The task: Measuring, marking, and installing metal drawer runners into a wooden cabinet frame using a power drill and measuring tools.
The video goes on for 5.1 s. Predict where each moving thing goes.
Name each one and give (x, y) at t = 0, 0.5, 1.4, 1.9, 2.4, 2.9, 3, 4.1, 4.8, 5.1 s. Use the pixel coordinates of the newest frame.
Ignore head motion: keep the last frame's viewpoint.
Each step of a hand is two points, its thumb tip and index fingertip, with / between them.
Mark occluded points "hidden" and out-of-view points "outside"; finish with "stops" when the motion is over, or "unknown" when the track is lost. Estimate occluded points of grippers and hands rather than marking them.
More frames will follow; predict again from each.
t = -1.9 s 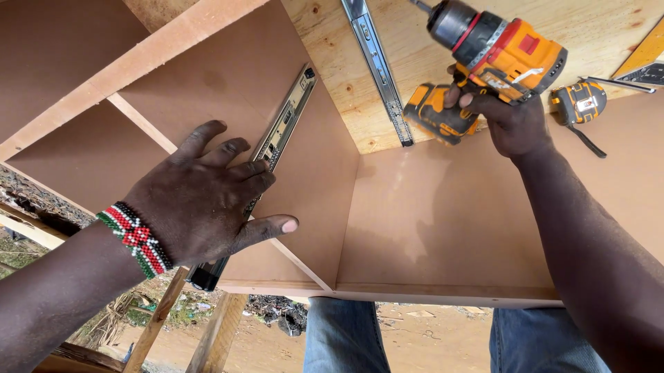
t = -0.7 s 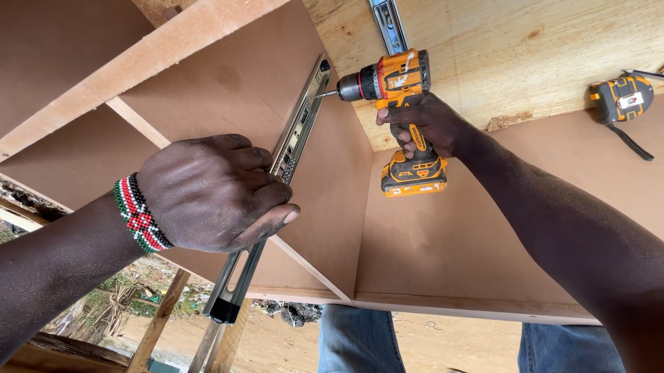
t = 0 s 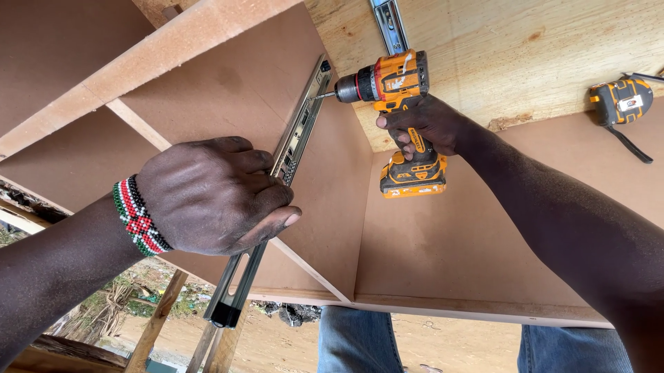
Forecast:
orange cordless drill: (402, 92) (400, 91) (399, 90) (399, 93) (398, 90) (396, 91) (396, 92) (394, 91) (451, 72) (587, 120)
metal drawer runner: (285, 163) (286, 163) (286, 164) (285, 168) (287, 169) (287, 171) (287, 171) (294, 157) (300, 126) (280, 164)
left hand: (297, 217)/(262, 204) (297, 218)/(264, 204) (299, 218)/(263, 204) (300, 221)/(264, 205) (301, 222)/(265, 205) (303, 221)/(266, 205) (303, 222)/(264, 206) (306, 215)/(266, 200) (303, 196)/(267, 187) (297, 188)/(278, 172)
right hand: (377, 124)/(391, 125) (377, 124)/(393, 125) (376, 123)/(395, 126) (376, 125)/(391, 127) (375, 124)/(385, 123) (372, 123)/(384, 122) (372, 123)/(386, 124) (371, 121)/(376, 119) (423, 98)/(418, 103) (530, 149)/(545, 134)

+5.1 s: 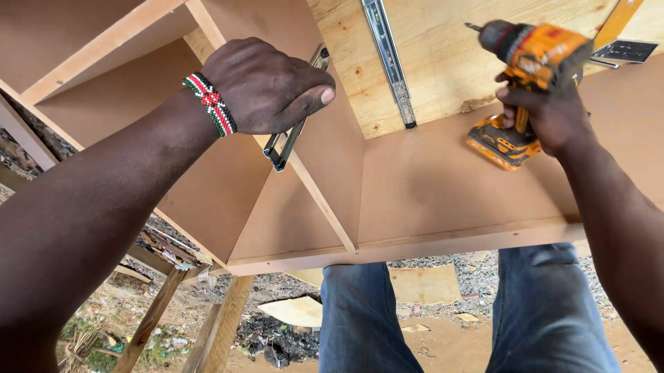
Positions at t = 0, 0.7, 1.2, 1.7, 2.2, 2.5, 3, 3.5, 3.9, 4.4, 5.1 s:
orange cordless drill: (537, 67) (609, 185) (629, 188) (640, 186) outside outside hidden hidden hidden hidden hidden
metal drawer runner: (290, 133) (290, 82) (290, 82) (290, 82) (290, 82) (290, 82) (290, 82) hidden hidden hidden hidden
metal drawer runner: (387, 52) (373, 33) (402, 56) (452, 145) outside outside outside outside outside outside outside
left hand: (328, 92)/(305, 98) (407, 55)/(368, 75) (422, 81)/(390, 78) (468, 176)/(450, 183) outside outside outside outside outside outside (588, 26)/(563, 54)
right hand: (500, 96)/(509, 87) (604, 165)/(607, 152) (616, 172)/(624, 151) (622, 181)/(623, 158) outside unknown

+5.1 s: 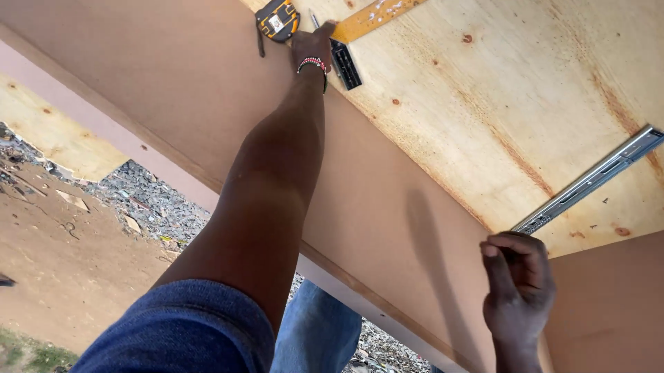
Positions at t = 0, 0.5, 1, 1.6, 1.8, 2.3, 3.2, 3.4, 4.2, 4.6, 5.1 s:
orange and black tape measure: (277, 20) outside (288, 1) (538, 245) outside outside outside outside outside outside outside
black striped pencil: (315, 23) (315, 23) (321, 32) (504, 227) outside outside outside outside outside outside outside
left hand: (335, 21)/(317, 37) outside outside/(271, 10) (478, 253)/(531, 170) outside/(656, 353) outside outside outside outside outside outside
right hand: (490, 247)/(493, 243) (436, 285)/(431, 281) (405, 291)/(407, 282) (516, 306)/(525, 274) outside/(570, 361) outside outside outside outside outside outside

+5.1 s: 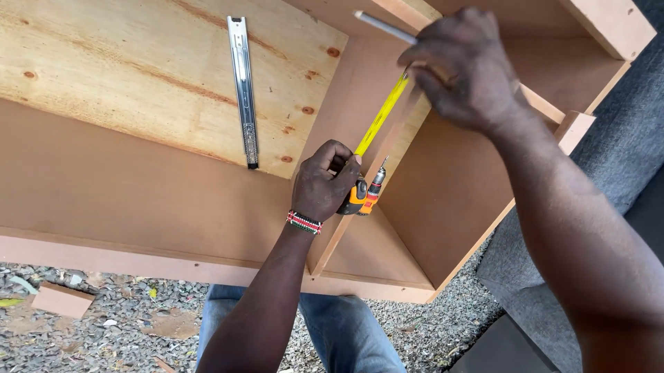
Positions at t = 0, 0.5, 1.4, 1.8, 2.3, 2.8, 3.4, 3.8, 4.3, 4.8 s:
orange and black tape measure: (354, 197) (336, 229) (335, 234) stops
black striped pencil: (392, 30) hidden hidden (450, 163) (453, 169) (452, 167) (447, 167) (444, 169) (441, 168) (444, 180)
left hand: (357, 156)/(352, 162) (345, 195)/(344, 187) (346, 190)/(345, 188) (347, 191)/(339, 190) (350, 192)/(342, 194) (350, 194)/(343, 195) (350, 195)/(344, 197) (352, 192)/(344, 196) stops
right hand: (405, 72)/(406, 64) (440, 47)/(449, 57) (545, 104)/(540, 126) (512, 145)/(448, 153) (500, 160)/(450, 164) (483, 157)/(445, 163) (476, 156)/(438, 165) (467, 157)/(432, 166) (461, 158)/(428, 167) (414, 164)/(426, 164)

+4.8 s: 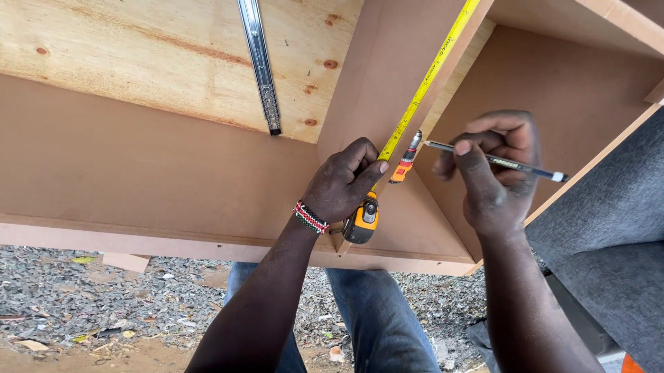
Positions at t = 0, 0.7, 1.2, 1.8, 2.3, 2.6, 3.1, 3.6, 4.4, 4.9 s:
orange and black tape measure: (362, 220) (366, 219) (364, 220) (363, 219) (362, 218) (363, 218) (363, 219) (253, 135) (203, 92) (203, 92)
black striped pencil: (496, 161) (439, 182) (434, 180) (435, 180) (436, 178) (436, 178) (438, 182) (440, 170) (457, 179) (449, 174)
yellow try square with black handle: hidden hidden hidden hidden hidden hidden hidden outside outside (9, 50)
left hand: (382, 164)/(370, 169) (383, 163)/(374, 170) (382, 162)/(374, 170) (382, 161)/(375, 169) (383, 161)/(374, 169) (384, 161)/(375, 169) (385, 163)/(376, 171) (239, 91)/(247, 105) (50, 55)/outside (76, 74)/(46, 75)
right hand: (456, 140)/(473, 138) (415, 143)/(423, 152) (414, 141)/(420, 149) (416, 141)/(422, 150) (415, 140)/(423, 149) (416, 140)/(424, 150) (419, 141)/(425, 151) (453, 127)/(435, 128) (429, 141)/(443, 144) unknown

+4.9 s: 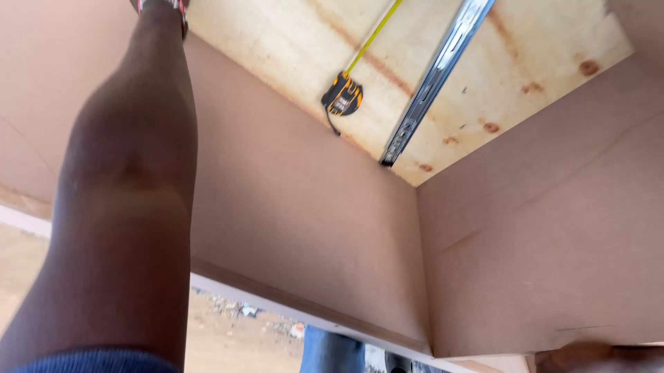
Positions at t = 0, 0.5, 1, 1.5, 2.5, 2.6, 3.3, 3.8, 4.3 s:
black striped pencil: outside (612, 366) outside outside outside outside outside outside outside
yellow try square with black handle: outside (224, 11) (488, 340) outside outside outside outside outside outside
left hand: (193, 2)/outside (232, 92)/(217, 64) outside/(420, 342) (573, 343)/(546, 295) (587, 338)/(556, 266) (588, 339)/(558, 270) (591, 342)/(559, 271) (599, 346)/(562, 274) (600, 348)/(566, 280)

